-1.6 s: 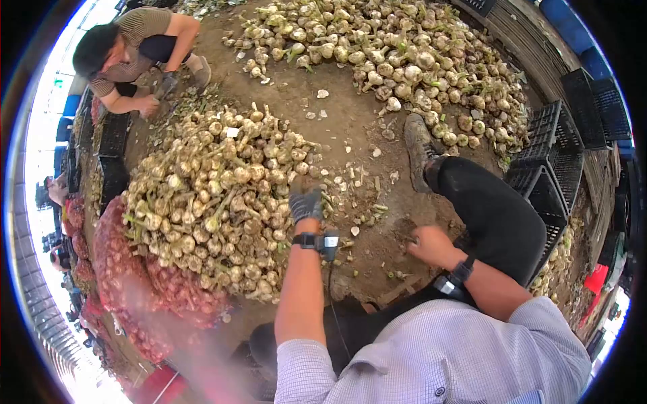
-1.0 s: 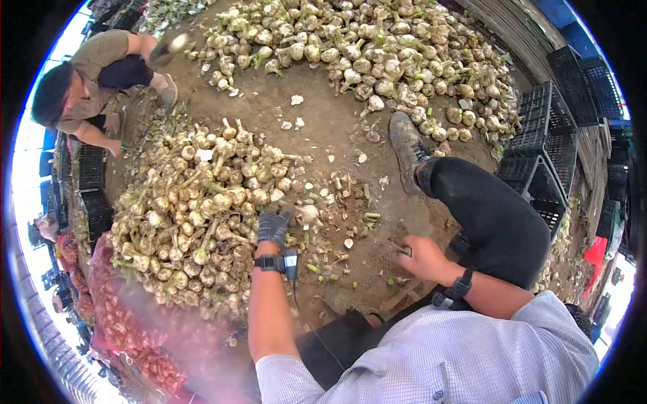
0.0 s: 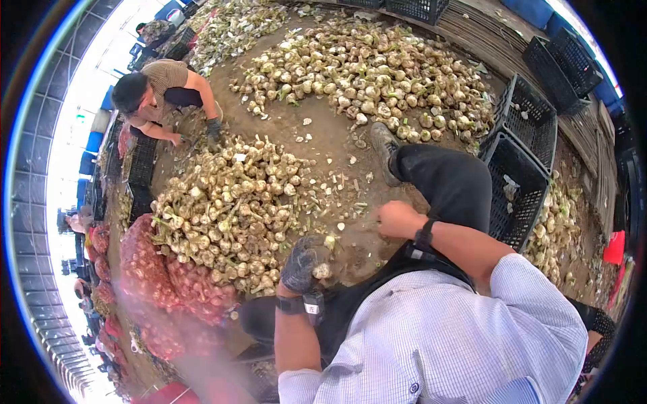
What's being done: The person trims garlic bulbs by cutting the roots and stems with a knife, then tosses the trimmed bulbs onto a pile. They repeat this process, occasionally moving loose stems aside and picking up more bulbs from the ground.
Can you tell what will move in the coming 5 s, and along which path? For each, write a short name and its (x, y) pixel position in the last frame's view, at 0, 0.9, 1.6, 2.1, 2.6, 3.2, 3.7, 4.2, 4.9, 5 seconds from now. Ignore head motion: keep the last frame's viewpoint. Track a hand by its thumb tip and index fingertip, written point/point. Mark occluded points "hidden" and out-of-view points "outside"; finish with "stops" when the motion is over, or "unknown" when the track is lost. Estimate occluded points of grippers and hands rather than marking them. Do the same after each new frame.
cleaver knife: (366, 222) (347, 230) (366, 219) (369, 210) (364, 211) (351, 200) (352, 194) (348, 208) (356, 207) (356, 207)
garlic bulb: (322, 270) (337, 233) (329, 243) hidden hidden hidden hidden hidden hidden hidden
garlic bulb: hidden hidden hidden hidden hidden (299, 181) (323, 237) (249, 368) hidden hidden
left hand: (326, 256)/(332, 245) (352, 244)/(347, 234) (339, 239)/(329, 230) (307, 188)/(301, 189) (291, 190)/(290, 203) (286, 181)/(301, 174) (336, 251)/(307, 225) (241, 364)/(236, 363) (282, 202)/(274, 195) (288, 198)/(279, 193)
right hand: (380, 228)/(382, 221) (361, 238)/(361, 229) (375, 233)/(381, 226) (375, 218)/(385, 216) (370, 216)/(380, 216) (360, 212)/(365, 209) (350, 228)/(357, 218) (357, 231)/(359, 225) (353, 218)/(364, 217) (353, 217)/(365, 219)

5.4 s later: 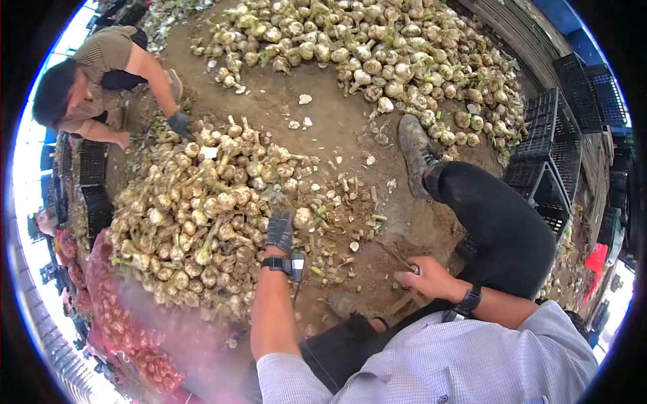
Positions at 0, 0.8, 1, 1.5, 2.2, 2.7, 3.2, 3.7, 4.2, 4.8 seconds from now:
cleaver knife: (396, 257) (402, 354) (418, 299) (422, 313) (392, 343) (389, 335) (403, 293) (407, 245) (401, 261) (389, 305)
garlic bulb: (302, 217) (384, 373) (376, 365) (406, 334) (378, 323) (379, 330) (366, 319) (392, 112) hidden hidden
left hand: (291, 215)/(286, 208) (384, 366)/(395, 355) (367, 359)/(376, 349) (403, 346)/(398, 322) (400, 337)/(391, 323) (400, 343)/(395, 331) (388, 328)/(376, 313) (341, 236)/(325, 218) (241, 234)/(219, 237) (339, 319)/(330, 292)
right hand: (400, 277)/(410, 275) (424, 355)/(423, 344) (431, 304)/(435, 292) (417, 344)/(417, 327) (417, 340)/(421, 327) (417, 322)/(422, 309) (423, 305)/(423, 292) (420, 271)/(420, 260) (405, 274)/(411, 266) (409, 315)/(410, 299)

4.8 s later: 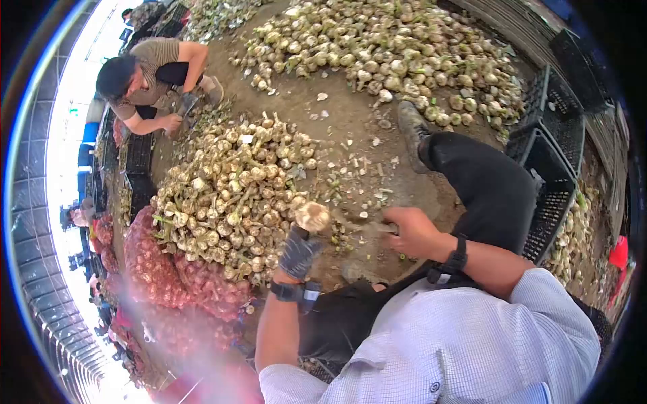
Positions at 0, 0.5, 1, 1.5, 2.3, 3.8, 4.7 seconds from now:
cleaver knife: (366, 226) (387, 266) (378, 234) (404, 193) (376, 233) (375, 217) (374, 218)
garlic bulb: (312, 216) (375, 241) (365, 268) (386, 244) (358, 276) hidden hidden
garlic bulb: hidden hidden hidden hidden hidden (257, 181) (358, 316)
left hand: (324, 236)/(321, 216) (390, 267)/(384, 250) (381, 277)/(375, 262) (393, 257)/(380, 230) (365, 272)/(360, 252) (289, 198)/(281, 186) (365, 321)/(357, 302)
right hand: (384, 237)/(386, 224) (412, 271)/(415, 251) (410, 249)/(410, 237) (392, 242)/(394, 231) (403, 240)/(406, 230) (391, 221)/(400, 217) (385, 244)/(383, 243)

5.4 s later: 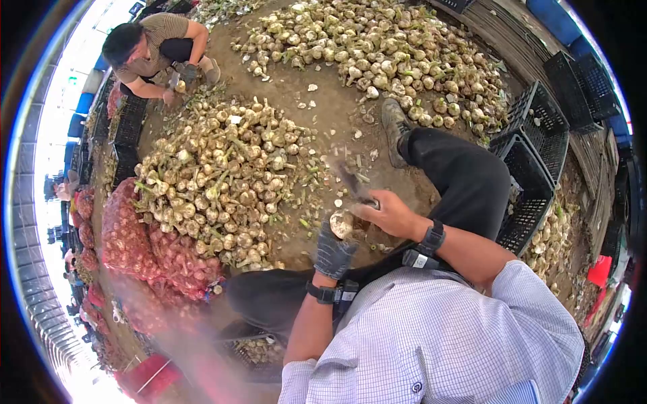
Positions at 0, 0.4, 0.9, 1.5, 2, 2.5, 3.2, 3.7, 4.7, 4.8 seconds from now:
cleaver knife: (354, 185) (339, 235) (351, 202) (352, 180) (351, 207) (371, 185) (366, 198) (361, 177) (354, 179) (365, 196)
garlic bulb: (343, 224) (333, 221) (337, 250) (343, 222) (342, 238) (349, 136) hidden hidden hidden hidden
garlic bulb: hidden hidden hidden hidden hidden hidden hidden (334, 181) (351, 216) (349, 216)
left hand: (360, 233)/(348, 213) (348, 244)/(347, 230) (347, 250)/(346, 238) (351, 239)/(339, 213) (348, 236)/(351, 220) (319, 146)/(331, 141) (288, 171)/(277, 166) (336, 184)/(330, 172) (362, 230)/(349, 207) (361, 226)/(351, 207)
right hand: (358, 210)/(363, 208) (364, 237)/(365, 221) (367, 218)/(373, 210) (347, 223)/(352, 207) (368, 219)/(369, 207) (380, 196)/(389, 195) (370, 203)/(379, 203) (364, 183)/(372, 186) (362, 219)/(357, 204) (370, 216)/(371, 208)

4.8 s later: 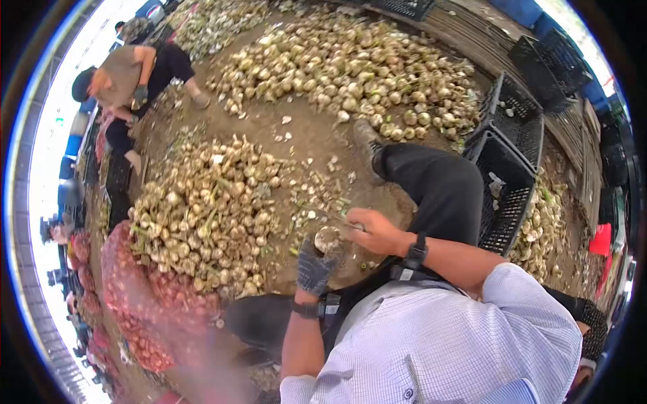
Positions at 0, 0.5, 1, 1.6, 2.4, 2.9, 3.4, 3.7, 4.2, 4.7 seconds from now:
cleaver knife: (339, 219) (322, 253) (344, 224) (323, 250) (323, 208) (322, 214) (313, 245) (323, 240) (329, 237) (350, 204)
garlic bulb: (328, 239) (318, 243) (317, 269) (315, 245) (324, 244) (325, 246) (325, 251) (324, 255) (307, 283) (381, 96)
left hand: (339, 247)/(328, 231) (332, 262)/(328, 248) (325, 268)/(319, 254) (328, 262)/(322, 245) (336, 259)/(321, 235) (301, 244)/(305, 239) (324, 259)/(317, 243) (325, 253)/(325, 243) (308, 266)/(310, 252) (310, 189)/(304, 181)
right hand: (345, 237)/(346, 229) (344, 255)/(341, 241) (360, 237)/(364, 229) (345, 250)/(343, 240) (325, 246)/(326, 232) (326, 250)/(327, 235) (328, 249)/(329, 231) (342, 242)/(342, 232) (354, 242)/(354, 231) (365, 217)/(374, 215)

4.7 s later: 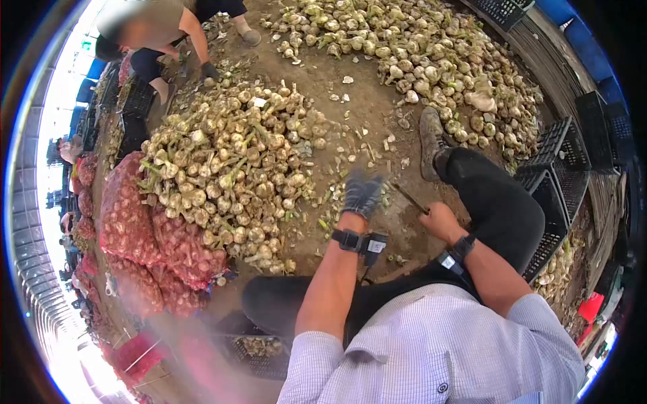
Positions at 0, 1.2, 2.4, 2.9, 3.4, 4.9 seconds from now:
cleaver knife: (408, 198) (396, 212) (394, 209) (383, 262) (394, 248) (389, 227)
garlic bulb: hidden (299, 178) (326, 217) (351, 292) (377, 252) (379, 269)
left hand: (376, 172)/(368, 159) (304, 198)/(298, 189) (326, 213)/(334, 204) (354, 290)/(364, 267) (378, 252)/(375, 243) (396, 280)/(394, 260)
right hand: (421, 217)/(428, 217) (407, 227)/(414, 223) (402, 223)/(404, 216) (395, 271)/(399, 260) (396, 258)/(398, 241) (411, 248)/(414, 236)

